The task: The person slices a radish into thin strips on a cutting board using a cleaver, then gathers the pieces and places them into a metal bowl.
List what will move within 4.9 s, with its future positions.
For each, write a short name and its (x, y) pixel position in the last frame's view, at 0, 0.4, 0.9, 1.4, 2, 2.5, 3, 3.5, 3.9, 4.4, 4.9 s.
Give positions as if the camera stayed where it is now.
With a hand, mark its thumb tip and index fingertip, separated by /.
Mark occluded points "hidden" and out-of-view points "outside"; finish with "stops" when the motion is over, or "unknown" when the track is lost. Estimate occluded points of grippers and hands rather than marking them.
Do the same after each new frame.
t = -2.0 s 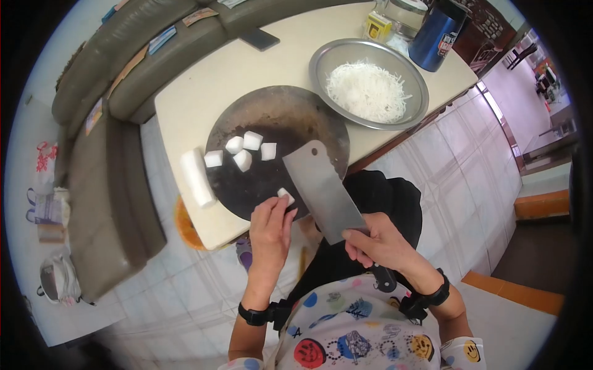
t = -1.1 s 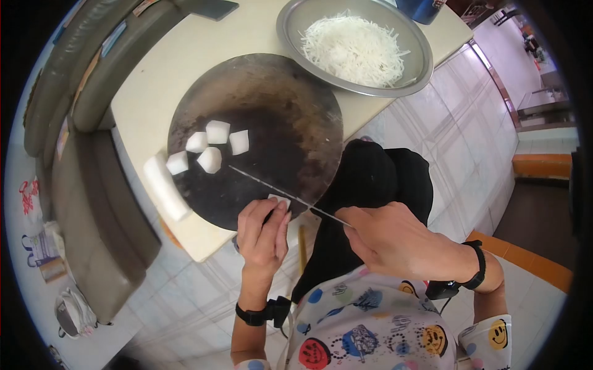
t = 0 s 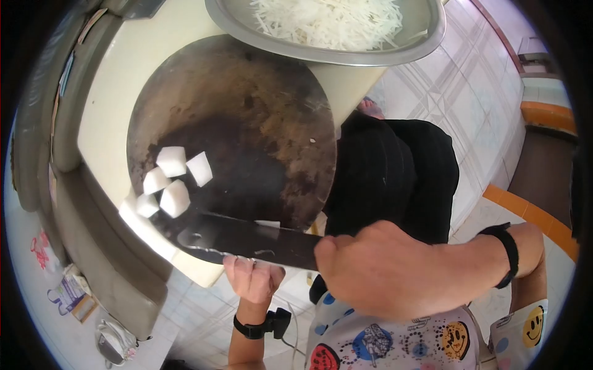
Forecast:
steel cleaver: (264, 244) (277, 235) (280, 258) (250, 247) (265, 257) (267, 257) (239, 246) (268, 258) (263, 257) (247, 238) (268, 258)
right hand: (346, 278)/(343, 257) (369, 268)/(367, 249) (381, 279)/(374, 259) (340, 276)/(323, 246) (367, 280)/(362, 265) (362, 287)/(355, 268) (329, 270)/(321, 256) (362, 281)/(356, 270) (357, 281)/(352, 265) (336, 257)/(332, 248) (363, 279)/(358, 270)

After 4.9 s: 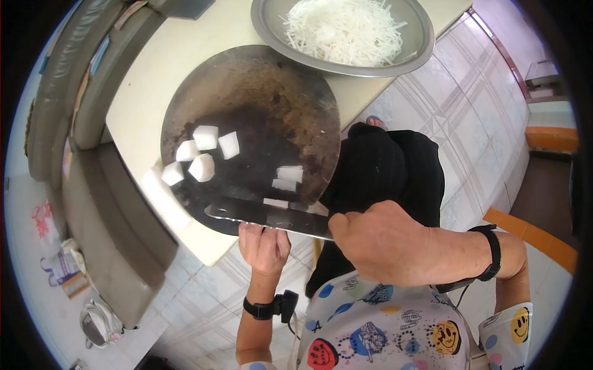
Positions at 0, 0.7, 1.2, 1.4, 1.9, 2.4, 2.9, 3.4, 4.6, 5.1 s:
steel cleaver: (278, 219) (248, 209) (264, 212) (268, 212) (259, 214) (235, 206) (257, 174) (276, 205) (290, 201) (286, 196)
small white radish piece: (275, 203) (274, 203) (275, 204) (276, 204) (275, 205) (276, 203) (276, 200) (280, 202) (262, 208) (271, 206)
left hand: (277, 221)/(274, 216) (276, 220)/(276, 220) (279, 218)/(277, 216) (279, 219)/(277, 217) (279, 219)/(276, 217) (279, 222)/(275, 219) (276, 214)/(277, 201) (283, 215)/(282, 208) (262, 221)/(261, 208) (265, 221)/(271, 206)
right hand: (358, 248)/(353, 237) (316, 238)/(312, 226) (344, 243)/(341, 234) (349, 242)/(345, 234) (336, 239)/(329, 226) (294, 234)/(290, 229) (319, 209)/(329, 204) (346, 228)/(347, 222) (350, 234)/(352, 226) (349, 236)/(353, 229)

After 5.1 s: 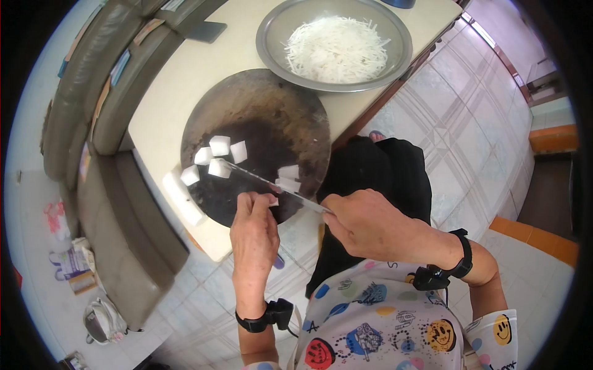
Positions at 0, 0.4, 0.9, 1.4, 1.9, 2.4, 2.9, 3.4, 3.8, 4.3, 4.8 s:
steel cleaver: (283, 190) (289, 192) (290, 202) (285, 205) (287, 210) (283, 208) (284, 208) (285, 209) (284, 208) (279, 212) (279, 227)
small white radish piece: (272, 202) (268, 206) (270, 208) (268, 210) (268, 212) (273, 212) (271, 215) (272, 216) (269, 212) stops
left hand: (267, 215)/(272, 201) (269, 220)/(272, 216) (269, 218)/(269, 210) (269, 219)/(271, 213) (272, 225)/(272, 219) (273, 220)/(267, 211) (259, 215)/(258, 208) (260, 216)/(259, 210) (258, 220)/(258, 214) (266, 222)/(267, 216) (271, 229)/(266, 218)
right hand: (336, 225)/(340, 219) (339, 227)/(343, 219) (339, 234)/(342, 224) (341, 235)/(343, 228) (344, 241)/(343, 232) (340, 235)/(340, 228) unknown

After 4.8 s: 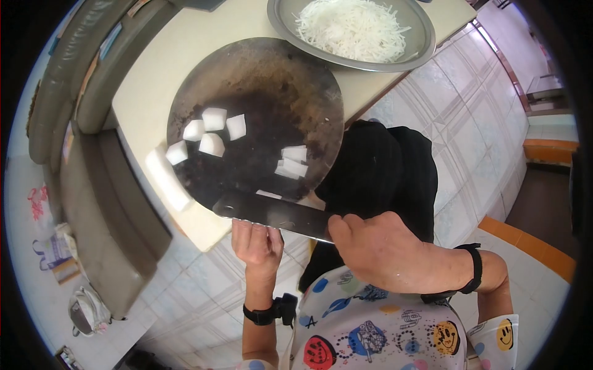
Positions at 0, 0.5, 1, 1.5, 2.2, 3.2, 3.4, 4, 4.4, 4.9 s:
steel cleaver: (283, 216) (279, 216) (246, 204) (267, 213) (251, 208) (266, 211) (247, 207) (262, 208) (266, 215) (246, 207)
right hand: (354, 249)/(349, 233) (354, 247)/(349, 232) (315, 236)/(309, 224) (341, 247)/(337, 234) (317, 243)/(313, 229) (338, 242)/(331, 229) (314, 238)/(308, 226) (336, 231)/(331, 221) (337, 243)/(330, 232) (308, 244)/(308, 235)

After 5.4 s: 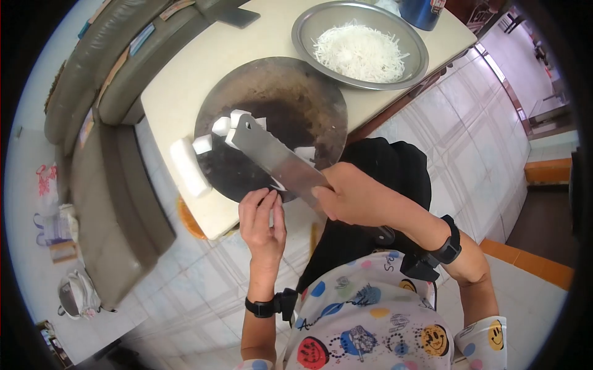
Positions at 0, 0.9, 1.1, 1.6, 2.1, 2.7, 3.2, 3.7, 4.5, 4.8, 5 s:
steel cleaver: (285, 165) (295, 181) (297, 184) (289, 184) (273, 165) (288, 168) (288, 179) (287, 182) (296, 165) (296, 172) (296, 172)
left hand: (277, 200)/(274, 193) (280, 192)/(278, 186) (280, 193)/(278, 185) (280, 193)/(278, 187) (278, 194)/(274, 188) (273, 198)/(273, 191) (267, 214)/(272, 201) (271, 216)/(276, 198) (276, 201)/(277, 190) stops
right hand: (319, 191)/(331, 199) (332, 213)/(341, 215) (341, 218)/(344, 216) (341, 223)/(343, 217) (313, 206)/(320, 203) (322, 200)/(333, 206) (324, 209)/(333, 213) (337, 208)/(336, 205) (334, 197)/(347, 204) (334, 203)/(341, 205) (335, 204)/(339, 205)

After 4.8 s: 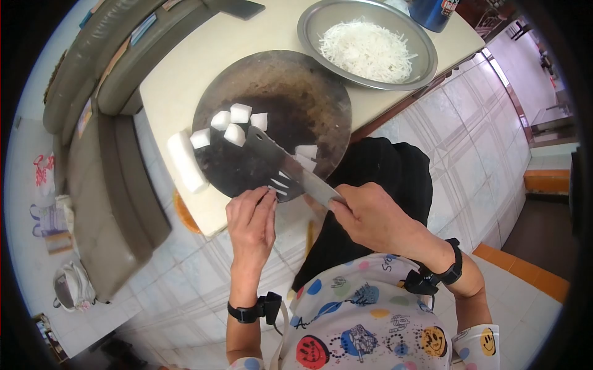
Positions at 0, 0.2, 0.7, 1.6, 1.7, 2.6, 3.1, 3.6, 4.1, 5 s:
steel cleaver: (296, 172) (296, 172) (309, 162) (311, 165) (311, 166) (309, 173) (292, 191) (301, 204) (304, 210) (293, 205)
small white radish piece: (277, 191) (279, 193) (264, 190) (244, 182) (244, 182) (244, 182) (244, 182) (244, 182) (244, 182) hidden
thin white radish slab: (290, 176) (290, 176) (290, 176) (294, 173) (293, 178) (282, 184) (277, 187) stops
left hand: (272, 204)/(274, 193) (276, 203)/(277, 187) (254, 199)/(259, 189) (294, 187)/(298, 178) (287, 187)/(292, 175) (267, 193)/(275, 183) (274, 205)/(278, 193) (274, 206)/(274, 201) (274, 213)/(275, 206) (273, 211)/(273, 208)
right hand: (335, 207)/(341, 208) (335, 208)/(340, 208) (344, 202)/(356, 209) (347, 205)/(359, 211) (348, 206)/(360, 213) (343, 211)/(355, 216) (334, 221)/(343, 221) (364, 237)/(360, 228) (367, 248)/(364, 231) (353, 243)/(351, 231)

